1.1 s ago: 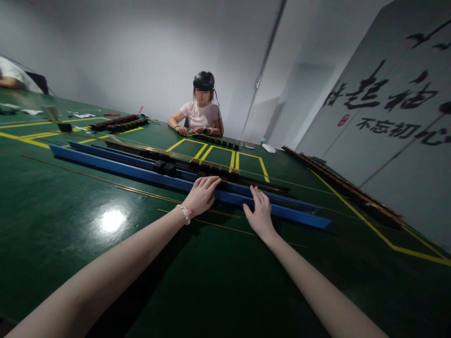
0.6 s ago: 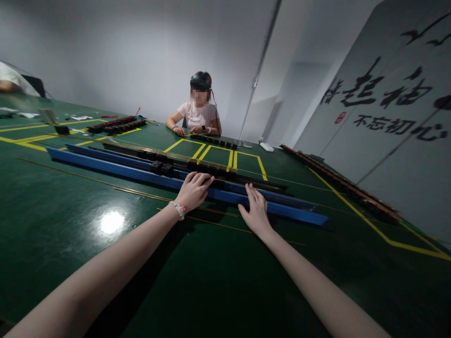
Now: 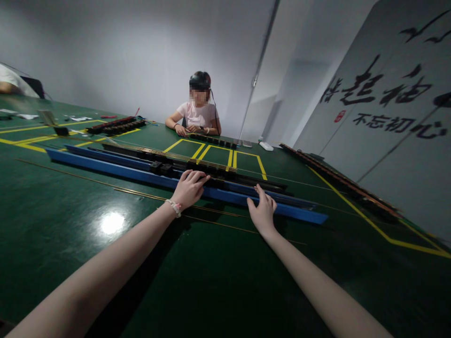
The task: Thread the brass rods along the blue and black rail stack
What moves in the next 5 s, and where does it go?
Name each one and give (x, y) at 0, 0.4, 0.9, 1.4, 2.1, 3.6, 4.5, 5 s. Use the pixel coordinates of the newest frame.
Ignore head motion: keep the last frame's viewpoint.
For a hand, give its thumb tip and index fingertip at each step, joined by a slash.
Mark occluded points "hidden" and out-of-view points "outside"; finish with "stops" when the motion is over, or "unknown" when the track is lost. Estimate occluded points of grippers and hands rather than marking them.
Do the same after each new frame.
left hand: (202, 186)/(211, 177) (193, 181)/(202, 174) (197, 181)/(204, 175) (201, 177)/(202, 176) (193, 177)/(196, 175) (168, 168)/(169, 168) (170, 167)/(169, 167) (162, 165)/(163, 163)
right hand: (249, 198)/(254, 184) (240, 203)/(245, 182) (239, 204)/(244, 182) (239, 202)/(244, 180) (247, 197)/(248, 183) (268, 194)/(266, 192) (270, 192)/(269, 192) (262, 195)/(260, 188)

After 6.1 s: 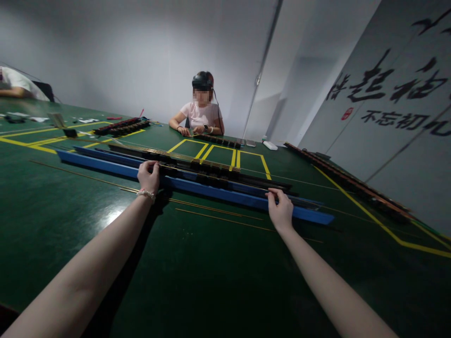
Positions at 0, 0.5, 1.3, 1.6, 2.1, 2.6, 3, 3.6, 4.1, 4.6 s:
left hand: (157, 163)/(157, 164) (168, 165)/(160, 162) (160, 165)/(150, 159) (189, 178)/(195, 173) (185, 177)/(191, 172) (178, 171)/(181, 171) (194, 180)/(200, 174) (191, 179)/(198, 173) (182, 173)/(187, 171) (183, 170)/(186, 172)
right hand: (270, 193)/(267, 191) (250, 202)/(252, 184) stops

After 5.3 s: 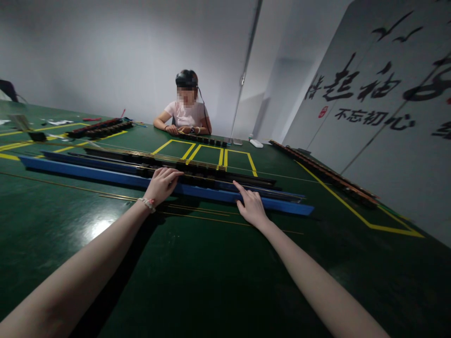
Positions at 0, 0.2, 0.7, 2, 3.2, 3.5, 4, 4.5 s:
left hand: (177, 178)/(184, 174) (168, 174)/(171, 173) (180, 182)/(186, 175) (175, 179)/(182, 173) (153, 172)/(156, 169) (154, 173)/(157, 168) (170, 177)/(175, 172) (167, 175)/(170, 172)
right hand: (239, 200)/(234, 181) (239, 200)/(235, 181) (239, 200)/(235, 181) (239, 200)/(235, 181) (238, 200)/(234, 183) (238, 200)/(234, 181) (236, 200)/(229, 185) (217, 221)/(214, 214)

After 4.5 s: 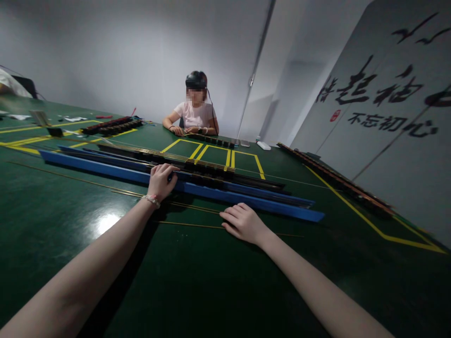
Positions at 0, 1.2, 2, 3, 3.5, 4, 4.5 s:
long thin brass rod: (135, 193) (185, 187) (205, 178) (205, 172) (206, 172) (206, 174) (205, 176)
left hand: (176, 174)/(179, 171) (185, 183)/(187, 184) (148, 162)/(148, 160) (152, 168)/(138, 151) (219, 194)/(223, 173) (217, 193)/(223, 176) (215, 192)/(222, 176)
right hand: (224, 223)/(221, 215) (250, 203)/(245, 201) (269, 197)/(272, 183) (280, 194)/(283, 186) (275, 194)/(279, 183) (276, 194)/(276, 187) (276, 193)/(274, 190)

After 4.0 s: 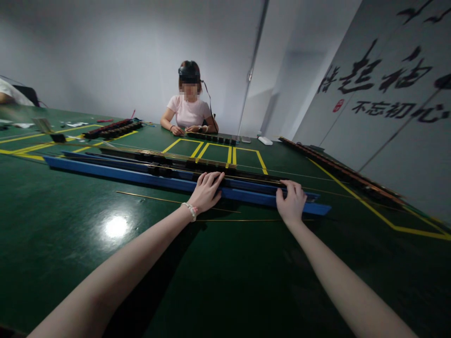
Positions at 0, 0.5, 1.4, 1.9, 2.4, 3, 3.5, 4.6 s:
left hand: (220, 191)/(225, 173) (218, 189)/(224, 173) (216, 189)/(223, 174) (215, 188)/(222, 174) (207, 184)/(212, 173) (199, 181)/(207, 173) (190, 176)/(196, 170) (163, 170)/(166, 166)
right hand: (280, 189)/(280, 182) (280, 188)/(277, 184) (282, 188)/(278, 184) (272, 190)/(269, 183) (266, 192)/(263, 182) (268, 191)/(266, 184) (262, 194)/(259, 182) (264, 192)/(262, 180)

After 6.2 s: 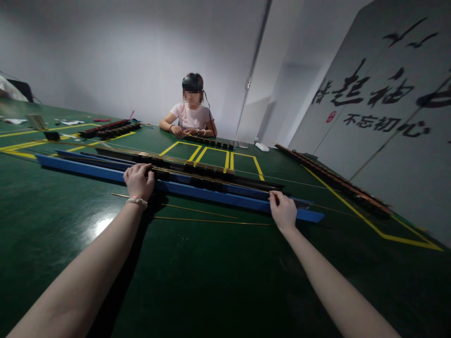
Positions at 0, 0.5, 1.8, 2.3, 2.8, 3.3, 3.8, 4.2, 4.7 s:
left hand: (152, 170)/(153, 166) (155, 172)/(156, 165) (181, 177)/(185, 174) (183, 180)/(189, 173) (176, 176)/(180, 171) (170, 173)/(174, 172) (187, 181)/(192, 174) (170, 171)/(172, 171) (170, 171)/(174, 172)
right hand: (271, 194)/(269, 193) (257, 200)/(256, 187) stops

